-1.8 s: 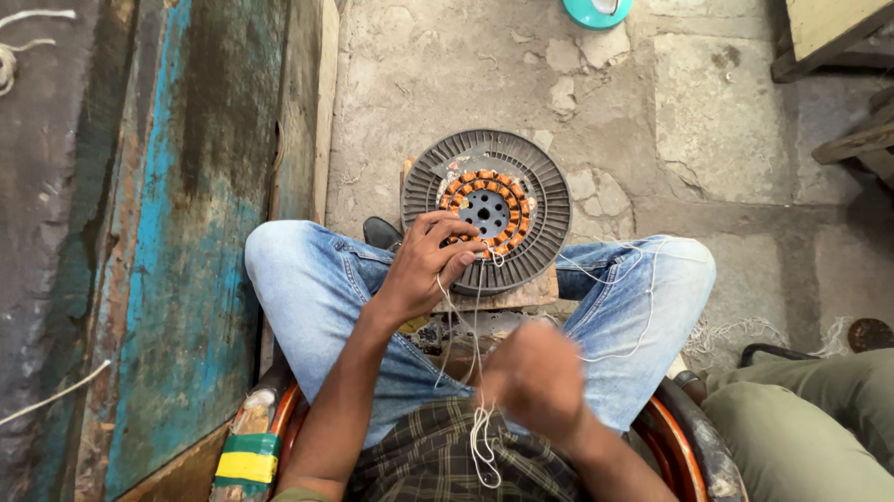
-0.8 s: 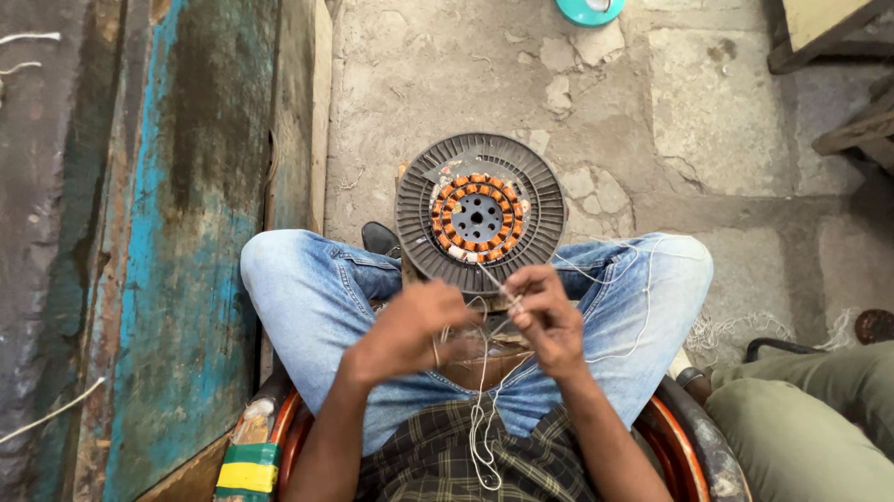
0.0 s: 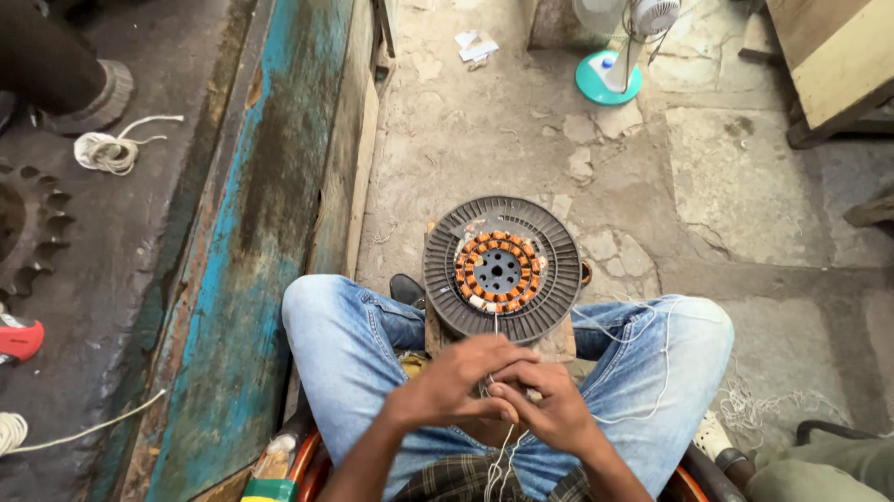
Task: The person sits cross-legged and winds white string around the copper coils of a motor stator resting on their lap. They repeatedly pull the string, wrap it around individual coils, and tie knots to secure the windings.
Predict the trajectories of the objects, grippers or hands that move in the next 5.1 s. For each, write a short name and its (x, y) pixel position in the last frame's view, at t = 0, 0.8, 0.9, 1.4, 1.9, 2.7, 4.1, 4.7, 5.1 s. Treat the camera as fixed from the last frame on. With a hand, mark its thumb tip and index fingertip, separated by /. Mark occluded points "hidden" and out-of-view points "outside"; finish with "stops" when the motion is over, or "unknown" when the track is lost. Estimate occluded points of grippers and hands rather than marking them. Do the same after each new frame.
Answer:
long white binding string: (493, 388) (501, 353) (502, 367) (467, 289) (455, 266) (424, 253) (445, 250) (444, 252) (442, 256)
left hand: (512, 407)/(523, 355) (477, 359)/(480, 340) (492, 375)/(492, 338) (384, 274)/(368, 254) (371, 245)/(384, 250) (347, 226)/(337, 215) (429, 269)/(406, 232) (429, 259)/(409, 230) (395, 259)/(409, 258)
right hand: (504, 389)/(503, 383) (533, 346)/(533, 338) (517, 369)/(516, 359) (591, 301)/(595, 296) (575, 294)/(578, 286) (541, 282)/(540, 275) (529, 289)/(524, 275) (538, 278)/(537, 270) (553, 270)/(554, 264)

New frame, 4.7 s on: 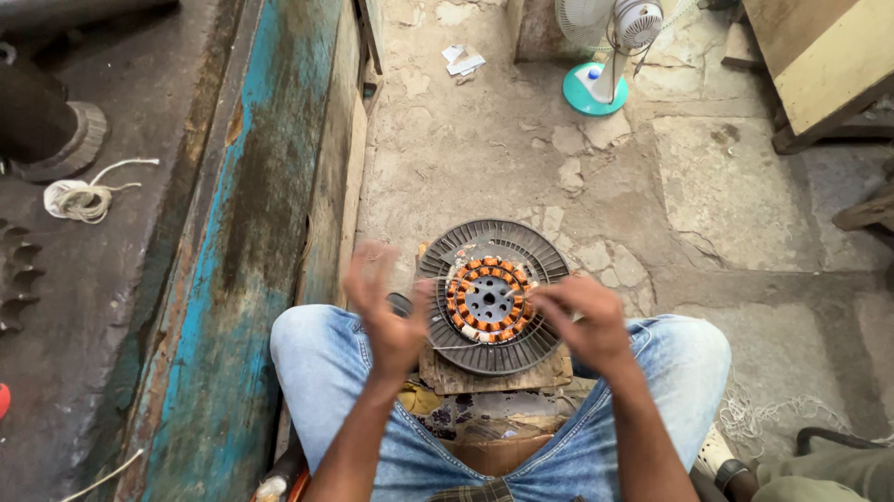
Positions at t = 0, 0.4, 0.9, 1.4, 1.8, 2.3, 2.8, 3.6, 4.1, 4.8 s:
long white binding string: (436, 279) (434, 282) (421, 284) (430, 279) (424, 274) (437, 276) (441, 284) (433, 278) (410, 275) (433, 280)
left hand: (421, 286)/(400, 258) (386, 285)/(400, 285) (471, 327)/(475, 320) (493, 343)/(490, 311) (359, 271)/(349, 259) (383, 273)/(382, 266) (388, 280)/(396, 276) (443, 312)/(407, 265) (372, 276)/(341, 251) (428, 303)/(401, 264)
right hand: (532, 302)/(531, 294) (546, 293)/(548, 287) (511, 324)/(511, 319) (500, 336)/(499, 325) (554, 287)/(557, 279) (542, 294)/(545, 288) (542, 304)/(543, 298) (525, 312)/(526, 304) (533, 302)/(536, 294) (525, 314)/(528, 307)

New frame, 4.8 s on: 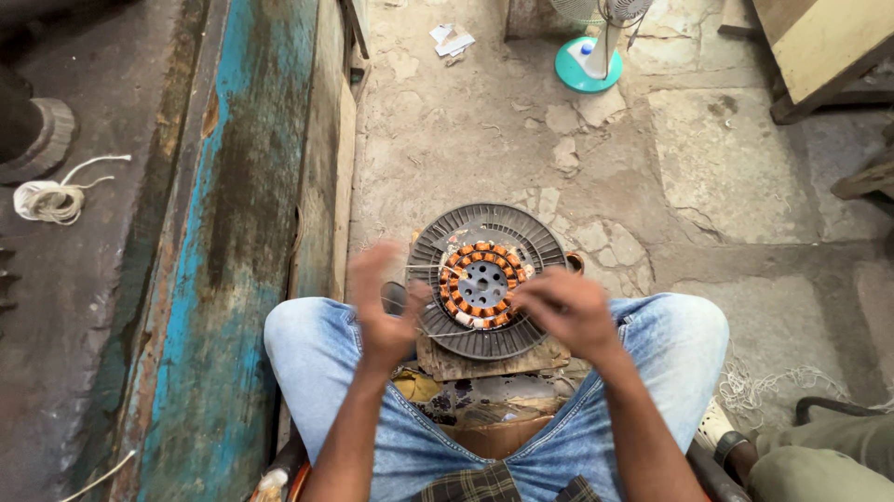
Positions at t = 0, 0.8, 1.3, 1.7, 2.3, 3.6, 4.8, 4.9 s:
long white binding string: (426, 268) (426, 277) (458, 283) (436, 299) (479, 339) (483, 325) stops
left hand: (422, 291)/(393, 253) (482, 329)/(481, 309) (451, 303)/(442, 274) (426, 291)/(433, 283) (498, 369)/(497, 358) (491, 333)/(485, 319) (473, 321)/(477, 324) (467, 318)/(473, 320)
right hand: (521, 298)/(523, 290) (492, 324)/(493, 314) (502, 314)/(506, 308) (523, 298)/(519, 288) (545, 285)/(529, 262) (501, 329)/(499, 316) (508, 311)/(508, 307) (510, 310)/(511, 306)

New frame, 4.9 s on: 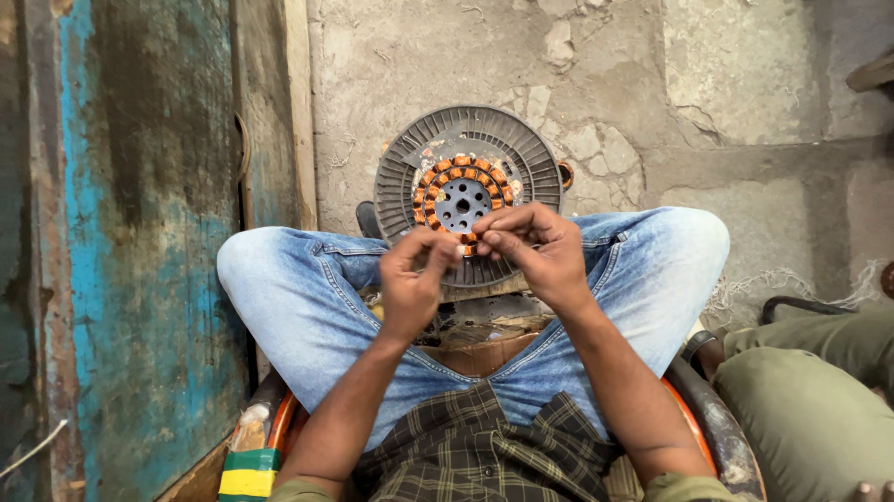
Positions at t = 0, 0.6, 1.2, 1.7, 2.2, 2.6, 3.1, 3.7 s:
long white binding string: (464, 248) (458, 246) (459, 247) (460, 254) (438, 291) (433, 286) (410, 265) (463, 304)
left hand: (446, 244)/(454, 245) (438, 229)/(439, 228) (459, 265)/(459, 247) (463, 278)/(457, 269) (468, 327)/(482, 279) (463, 331)/(476, 299) (426, 291)/(444, 287) (468, 284)/(481, 280)
right hand: (493, 234)/(495, 228) (491, 231)/(491, 226) (477, 238)/(475, 227) (476, 252)/(477, 226) (441, 403)/(436, 373) (481, 298)/(473, 283) (461, 294)/(468, 267) (487, 425)/(476, 426)

